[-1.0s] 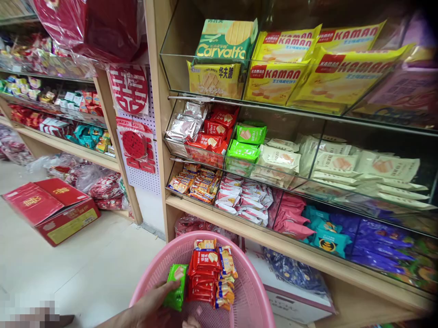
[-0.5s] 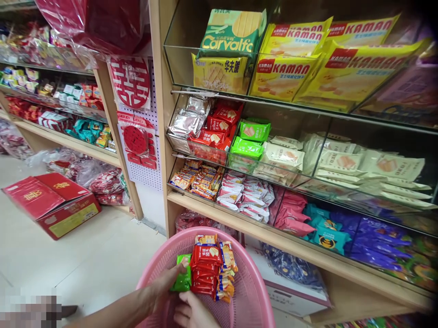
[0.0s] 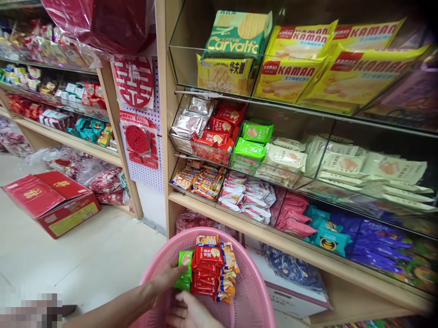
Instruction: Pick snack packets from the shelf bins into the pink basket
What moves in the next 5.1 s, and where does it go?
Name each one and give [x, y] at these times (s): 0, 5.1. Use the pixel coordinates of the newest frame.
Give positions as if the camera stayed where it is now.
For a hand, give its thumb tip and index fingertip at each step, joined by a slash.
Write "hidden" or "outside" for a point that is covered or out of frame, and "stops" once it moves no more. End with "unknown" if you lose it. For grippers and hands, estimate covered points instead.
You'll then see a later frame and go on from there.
bunch of green snack packets: [257, 131] [261, 202]
right hand: [179, 294]/[169, 301] [257, 204]/[270, 188]

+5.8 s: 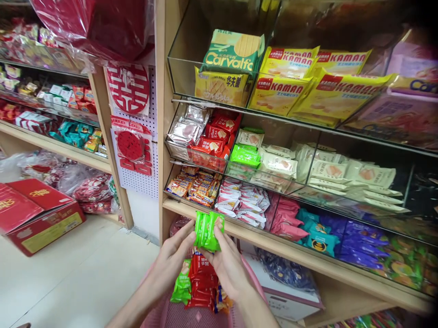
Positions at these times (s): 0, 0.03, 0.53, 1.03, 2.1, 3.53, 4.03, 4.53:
bunch of green snack packets: [209, 231] [207, 230] [190, 245] [175, 267] [180, 265] hidden [187, 263] [187, 263]
left hand: [199, 235]/[200, 221] [199, 234]/[200, 220] [190, 243]/[191, 238] [176, 254]/[177, 254] [179, 264]/[176, 254] unknown
right hand: [217, 228]/[210, 221] [215, 228]/[207, 220] [191, 247]/[193, 233] [201, 265]/[200, 246] [191, 281]/[191, 270] [199, 283]/[200, 249] [197, 285]/[199, 252] [202, 284]/[200, 251]

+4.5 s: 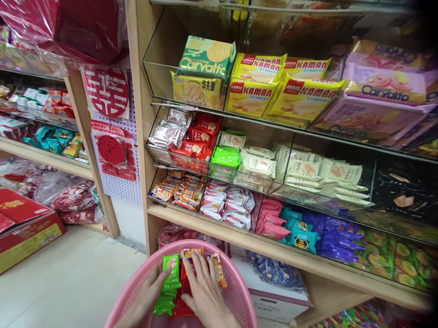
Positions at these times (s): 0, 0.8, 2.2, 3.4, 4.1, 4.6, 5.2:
bunch of white and red snack packets: [216, 196] [216, 196] [216, 196] [216, 200] [191, 263] outside outside
left hand: [169, 265]/[166, 260] [163, 267]/[163, 250] [158, 269]/[159, 252] [156, 272]/[160, 255] [150, 271]/[154, 256] [142, 275]/[146, 261] [140, 279]/[143, 265]
right hand: [186, 292]/[184, 257] [213, 209]/[214, 193] [209, 208]/[214, 196] [211, 206]/[218, 195] [192, 283]/[196, 255] outside outside/[161, 327]

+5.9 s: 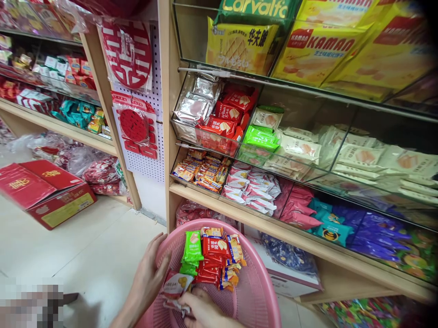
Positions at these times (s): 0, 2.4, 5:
bunch of white and red snack packets: [176, 290] [193, 272] [193, 272]
right hand: [181, 303]/[181, 292] [269, 195]/[264, 179] [257, 200]/[255, 185]

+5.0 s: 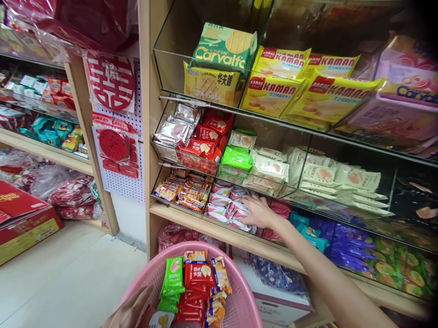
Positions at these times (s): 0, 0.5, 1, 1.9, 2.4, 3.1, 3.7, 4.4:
bunch of white and red snack packets: [158, 319] [158, 319] [158, 319] outside outside [144, 317] [141, 314] hidden
bunch of white and red snack packets: [240, 210] [243, 207] [251, 212] outside outside outside [159, 324] [153, 326]
right hand: [240, 219]/[238, 203] [244, 219]/[245, 205] [250, 223]/[250, 206] outside [177, 314]/[171, 317] [162, 327]/[159, 312] outside/[156, 313] outside/[150, 309]

